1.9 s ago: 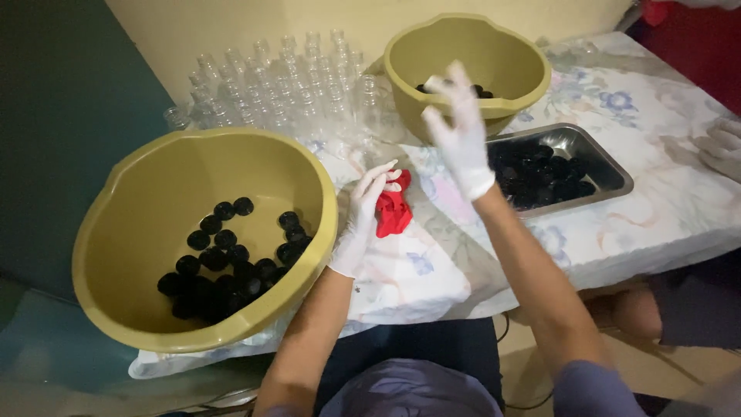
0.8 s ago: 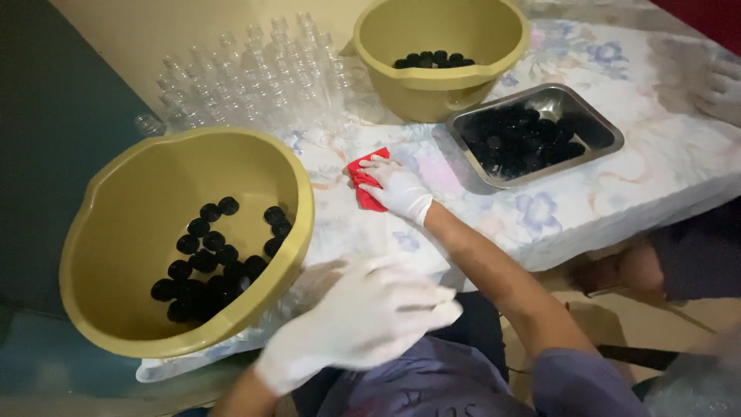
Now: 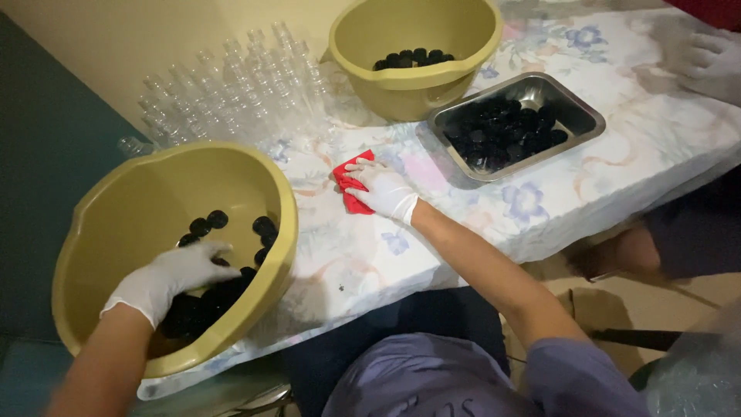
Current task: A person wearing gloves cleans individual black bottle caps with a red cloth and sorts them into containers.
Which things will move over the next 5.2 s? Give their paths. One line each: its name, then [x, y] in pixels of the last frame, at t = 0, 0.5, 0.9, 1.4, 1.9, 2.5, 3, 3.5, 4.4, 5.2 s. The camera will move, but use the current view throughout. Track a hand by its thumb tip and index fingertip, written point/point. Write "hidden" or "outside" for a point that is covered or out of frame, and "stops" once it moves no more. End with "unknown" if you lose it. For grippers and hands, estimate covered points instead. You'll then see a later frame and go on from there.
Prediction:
red cloth: [355, 182] [355, 182] [355, 182] [355, 182] [355, 182] [372, 150] [335, 166] [350, 170] [359, 170] [359, 152]
black bottle cap: hidden hidden hidden [174, 221] [235, 206] [356, 170] hidden hidden hidden [358, 162]
left hand: [242, 273]/[230, 246] [245, 275]/[237, 273] [256, 274]/[259, 274] [168, 220]/[188, 208] [250, 202]/[264, 189] [356, 165]/[360, 153] [337, 165]/[335, 155] [339, 162]/[342, 153] [351, 156]/[355, 156] [366, 170]/[353, 149]
right hand: [347, 187]/[344, 178] [343, 191]/[343, 176] [343, 192]/[343, 176] [346, 188]/[343, 180] [347, 187]/[343, 178] [354, 158]/[361, 136] [331, 163]/[326, 157] [345, 174]/[344, 152] [353, 171]/[347, 164] [353, 161]/[352, 146]

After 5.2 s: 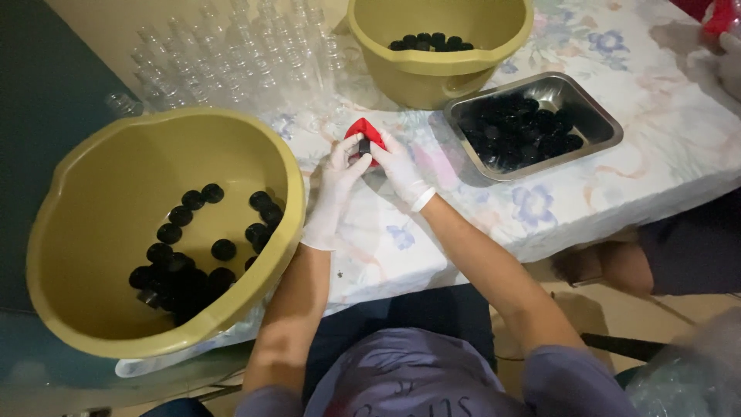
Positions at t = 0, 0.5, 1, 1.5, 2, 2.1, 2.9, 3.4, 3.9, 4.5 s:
left hand: [372, 155]/[360, 132] [351, 141]/[350, 128] [356, 146]/[350, 130] [365, 152]/[351, 127] [356, 149]/[348, 127] [360, 152]/[349, 124] [356, 148]/[351, 130] [359, 156]/[349, 124] stops

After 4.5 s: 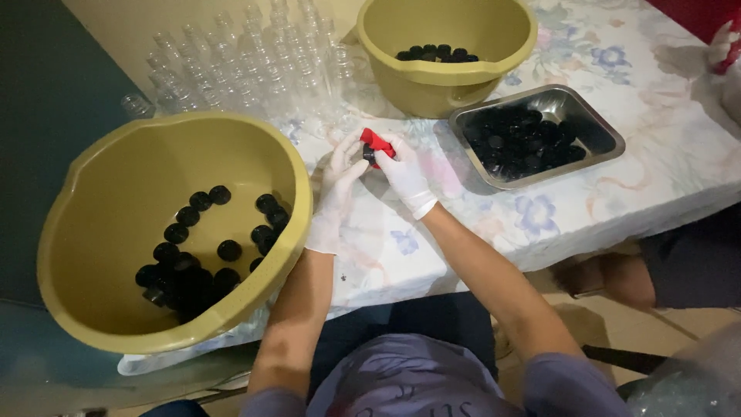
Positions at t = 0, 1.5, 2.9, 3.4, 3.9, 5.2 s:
red cloth: [377, 145] [378, 145] [365, 166] [385, 158] [371, 155] [384, 155]
black bottle cap: [368, 153] [367, 152] [355, 157] [370, 152] [357, 172] [369, 172]
left hand: [366, 160]/[353, 131] [368, 160]/[356, 131] [345, 149]/[349, 150] [370, 158]/[367, 148] [373, 161]/[366, 168] [390, 174]/[376, 167]
right hand: [370, 151]/[368, 137] [371, 149]/[371, 140] [349, 175]/[357, 159] [378, 135]/[375, 138] [363, 146]/[367, 140] [372, 142]/[375, 140]

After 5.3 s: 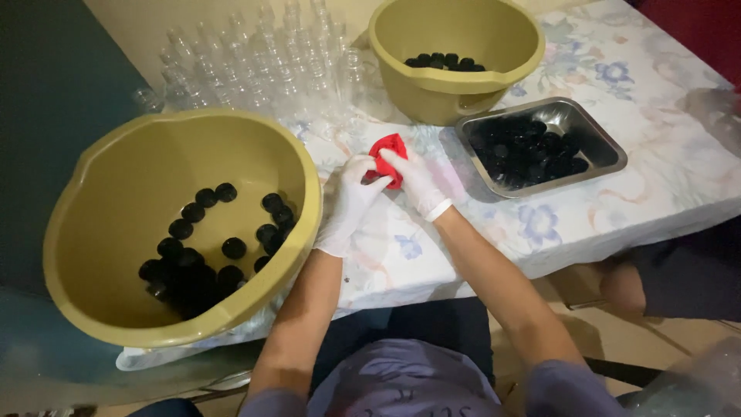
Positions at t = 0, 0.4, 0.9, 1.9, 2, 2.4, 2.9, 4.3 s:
black bottle cap: [372, 175] [369, 173] [373, 172] [379, 165] [384, 163] [386, 158] [383, 157] [375, 164]
left hand: [395, 179]/[384, 171] [389, 173]/[380, 167] [393, 177]/[385, 168] [388, 169]/[386, 162] stops
right hand: [376, 149]/[380, 146] [371, 153]/[376, 146] [378, 146]/[381, 144] [383, 144]/[381, 147] [385, 143]/[382, 146] [388, 141]/[382, 149] [386, 135]/[380, 145] [384, 141]/[384, 141]

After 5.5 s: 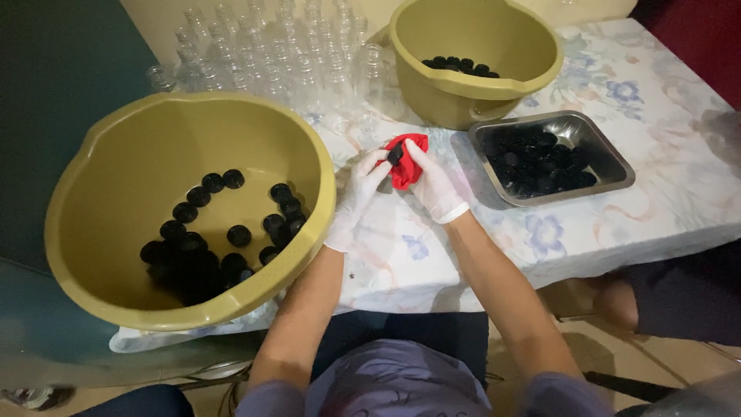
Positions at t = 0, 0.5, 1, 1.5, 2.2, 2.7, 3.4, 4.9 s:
red cloth: [406, 161] [405, 166] [393, 175] [403, 167] [394, 173] [393, 171] [401, 165] [399, 165]
black bottle cap: [395, 154] [389, 152] [387, 158] [386, 165] [383, 167] [377, 158] [381, 159] [387, 163]
left hand: [389, 159]/[394, 151] [395, 157]/[392, 146] [381, 151]/[382, 149] [391, 155]/[390, 153] [386, 155]/[384, 156] [387, 156]/[383, 149] [379, 148]/[378, 146] [385, 154]/[383, 163]
right hand: [403, 134]/[397, 139] [386, 144]/[393, 150] [377, 159]/[385, 142] [393, 148]/[401, 143] [381, 179]/[388, 165] [374, 184]/[379, 169] [399, 148]/[396, 142] [380, 160]/[386, 147]

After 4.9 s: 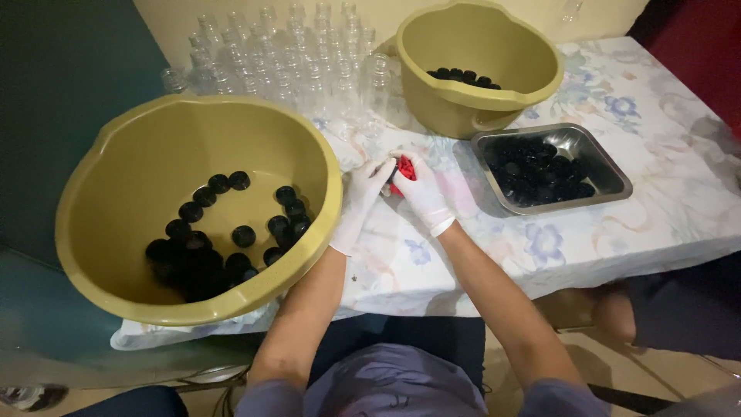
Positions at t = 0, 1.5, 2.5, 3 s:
red cloth: [404, 171] [415, 167] [399, 186] [404, 173]
black bottle cap: [393, 169] [392, 159] [368, 151] [378, 155]
left hand: [391, 160]/[389, 169] [396, 162]/[389, 146] [367, 145]/[365, 138] [380, 151]/[378, 143]
right hand: [385, 166]/[392, 154] [404, 154]/[413, 140] [396, 166]/[399, 166] [421, 147]/[420, 147]

